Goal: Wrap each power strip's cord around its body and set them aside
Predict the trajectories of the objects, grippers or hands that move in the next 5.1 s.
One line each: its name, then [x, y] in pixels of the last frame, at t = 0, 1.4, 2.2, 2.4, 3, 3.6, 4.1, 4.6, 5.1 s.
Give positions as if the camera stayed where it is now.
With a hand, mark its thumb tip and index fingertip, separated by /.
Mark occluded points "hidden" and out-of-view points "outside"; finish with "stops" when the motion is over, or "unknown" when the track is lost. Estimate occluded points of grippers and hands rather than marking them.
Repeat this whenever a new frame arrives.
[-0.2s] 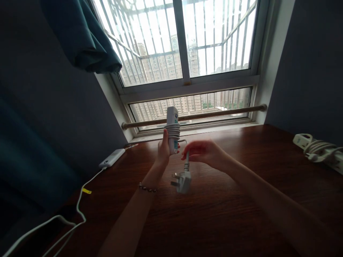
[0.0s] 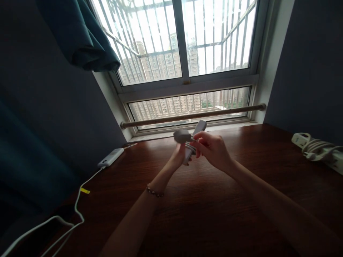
white power strip with blue sockets: [194, 143] [187, 131] [178, 128] [178, 125] [183, 121] [178, 119] [176, 114] [177, 112] [183, 125]
left hand: [185, 137]/[194, 150] [182, 138]/[195, 144] [162, 129]/[186, 135] [167, 130]/[187, 134] [179, 135]/[196, 134] [191, 137]/[188, 131] [195, 143]/[181, 129] [197, 149]/[178, 130] [180, 141]/[182, 134]
right hand: [190, 144]/[193, 145] [247, 108]/[240, 103] [194, 138]/[199, 133] [195, 136]/[202, 132] [208, 127]/[215, 121] [196, 142]/[196, 133] [197, 141]/[200, 135] [196, 147]/[200, 140] [198, 142]/[201, 138]

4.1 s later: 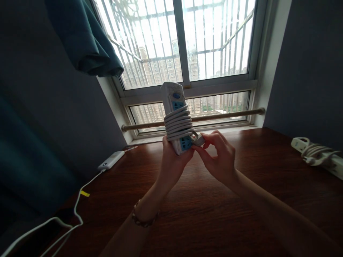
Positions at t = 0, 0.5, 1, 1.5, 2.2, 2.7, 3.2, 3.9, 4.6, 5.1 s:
white power strip with blue sockets: [177, 119] [178, 118] [184, 130] [181, 123] [178, 116] [186, 118] [187, 123] [182, 134] [267, 151] [303, 160]
left hand: [196, 147]/[182, 134] [197, 153]/[179, 135] [181, 145]/[183, 138] [195, 150]/[174, 125] [198, 154]/[164, 126] [204, 160]/[178, 128] [202, 159]/[180, 129] [189, 145]/[193, 143] [227, 185]/[224, 167] [215, 231]/[227, 202]
right hand: [197, 145]/[200, 140] [196, 151]/[200, 145] [198, 146]/[201, 143] [197, 146]/[202, 145] [198, 149]/[207, 141] [193, 158]/[206, 133] [193, 155]/[205, 137] [187, 150]/[188, 151] [276, 167]/[277, 169] [321, 173]/[333, 179]

